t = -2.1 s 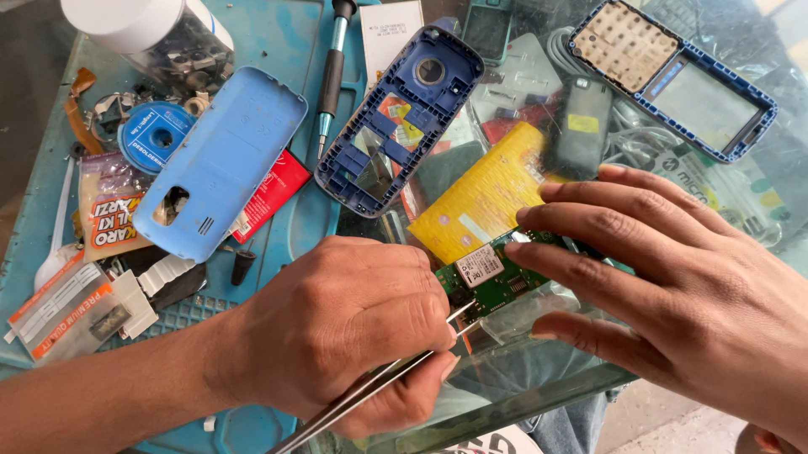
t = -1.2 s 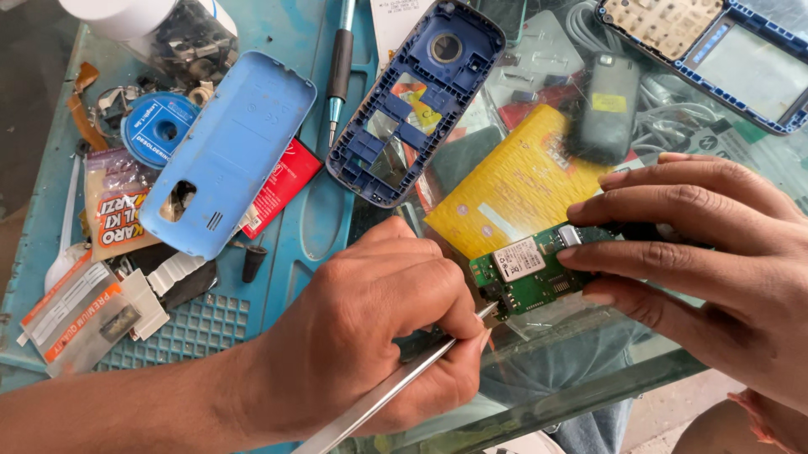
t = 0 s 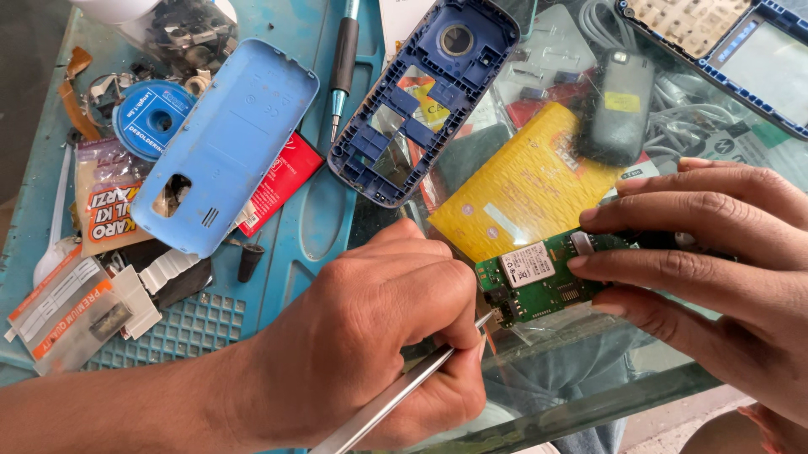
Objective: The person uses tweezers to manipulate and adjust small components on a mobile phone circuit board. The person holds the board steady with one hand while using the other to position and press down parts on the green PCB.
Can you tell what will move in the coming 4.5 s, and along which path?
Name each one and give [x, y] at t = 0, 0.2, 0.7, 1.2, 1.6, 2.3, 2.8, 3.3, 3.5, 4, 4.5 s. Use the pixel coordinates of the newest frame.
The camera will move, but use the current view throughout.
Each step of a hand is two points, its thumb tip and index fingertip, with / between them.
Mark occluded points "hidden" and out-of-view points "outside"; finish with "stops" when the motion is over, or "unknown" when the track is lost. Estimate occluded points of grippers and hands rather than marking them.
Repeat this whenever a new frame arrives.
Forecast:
left hand: [460, 345]/[436, 342] [459, 345]/[439, 344] [467, 346]/[441, 343] [455, 342]/[435, 341] [461, 332]/[442, 327] [471, 336]/[449, 328] [464, 345]/[437, 341] [457, 349]/[438, 348] [459, 343]/[449, 343] [456, 346]/[446, 347] [454, 349]/[439, 350]

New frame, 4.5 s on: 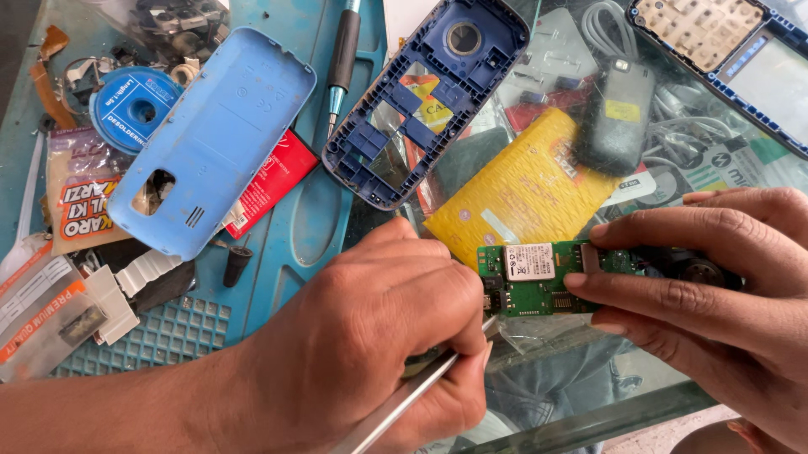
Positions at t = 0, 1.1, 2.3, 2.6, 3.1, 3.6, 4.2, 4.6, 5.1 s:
metal tweezers: [407, 401] [404, 401] [395, 395] [402, 398] [403, 397] [401, 398] [379, 397] [389, 399] [386, 396]

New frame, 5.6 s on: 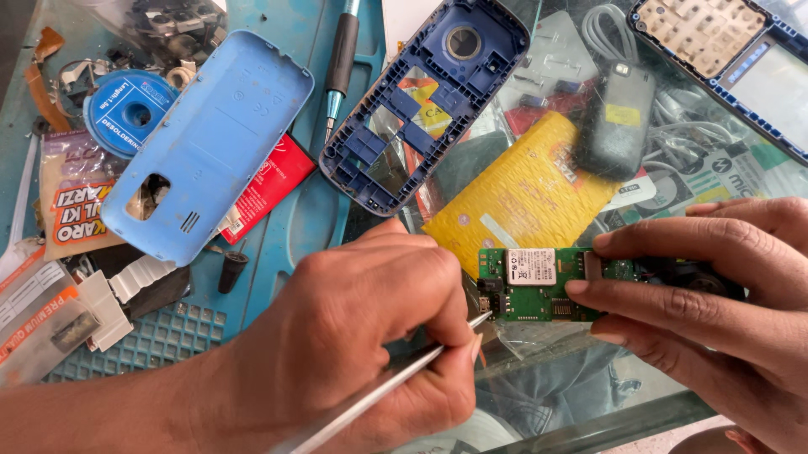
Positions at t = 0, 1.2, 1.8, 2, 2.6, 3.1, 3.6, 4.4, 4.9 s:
metal tweezers: [375, 395] [395, 398] [406, 401] [406, 401] [396, 383] [458, 394] [513, 403] [278, 367] [343, 390]
green phone circuit board: [591, 276] [590, 274] [590, 272] [588, 272] [589, 275] [587, 272] [596, 242] [587, 259] [590, 267]
left hand: [455, 349]/[436, 347] [456, 352]/[445, 352] [460, 359]/[449, 361] [460, 354]/[451, 359] [459, 360]/[442, 357] [465, 415]/[448, 405] [497, 421]/[510, 394] [453, 311]/[448, 289] [468, 342]/[451, 325]
right hand: [616, 350]/[581, 279] [612, 348]/[580, 280] [610, 347]/[580, 277] [611, 344]/[579, 277] [607, 343]/[581, 278] [603, 342]/[580, 275] [600, 305]/[591, 244] [603, 316]/[576, 259] [615, 325]/[579, 271]

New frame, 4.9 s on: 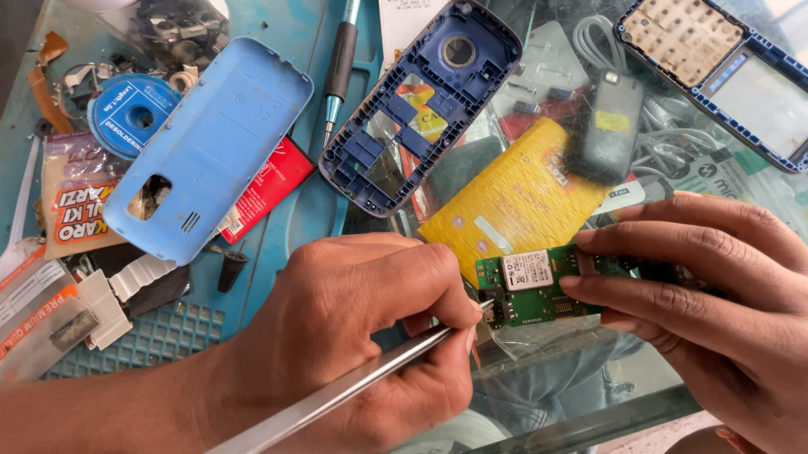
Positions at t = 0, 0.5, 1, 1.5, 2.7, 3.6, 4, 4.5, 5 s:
metal tweezers: [341, 391] [366, 395] [366, 396] [370, 401] [376, 392] [361, 371] [369, 365] [372, 371] [377, 375]
left hand: [465, 344]/[449, 327] [467, 343]/[453, 325] [467, 350]/[448, 334] [465, 356]/[447, 342] [452, 355]/[447, 335] [460, 331]/[437, 318] [460, 331]/[436, 315] [462, 332]/[439, 316] [450, 342]/[431, 326]

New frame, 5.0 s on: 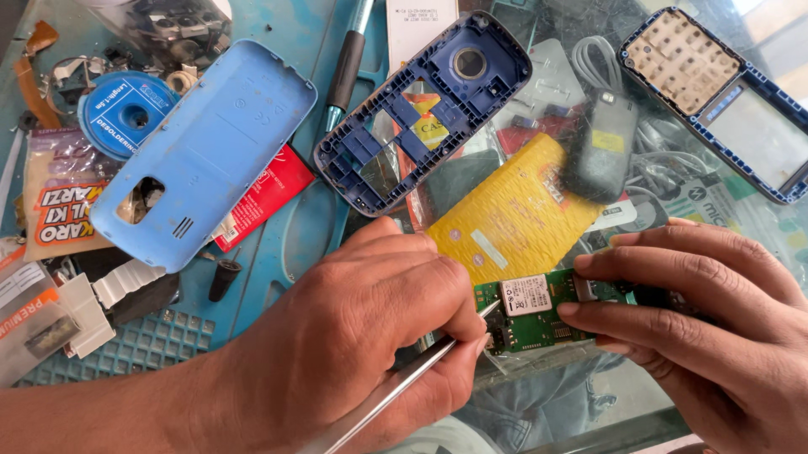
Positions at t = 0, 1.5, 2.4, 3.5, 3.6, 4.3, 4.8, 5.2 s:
metal tweezers: [389, 392] [413, 375] [412, 380] [401, 403] [371, 397] [387, 401] [395, 398] [393, 395]
left hand: [463, 360]/[446, 345] [465, 350]/[455, 338] [442, 350]/[442, 346] [440, 361]/[419, 361] [444, 360]/[419, 355] [441, 359]/[420, 355] [440, 361]/[422, 357] [445, 358]/[429, 354]

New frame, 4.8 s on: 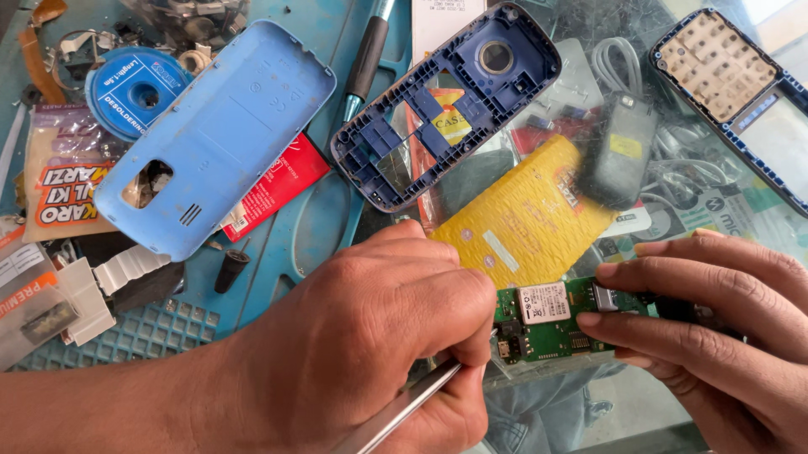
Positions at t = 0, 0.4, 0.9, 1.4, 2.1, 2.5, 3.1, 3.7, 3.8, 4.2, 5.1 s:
metal tweezers: [407, 406] [405, 403] [401, 407] [402, 410] [378, 421] [348, 414] [363, 416] outside [424, 442] outside [419, 450]
left hand: [453, 368]/[439, 365] [458, 365]/[447, 363] [449, 367]/[430, 366] [456, 371]/[432, 368] [453, 380]/[433, 378] [462, 376]/[444, 375] [469, 379]/[451, 370] [461, 392]/[457, 392] [461, 393]/[458, 388] [463, 404]/[461, 392] [451, 401]/[444, 400]

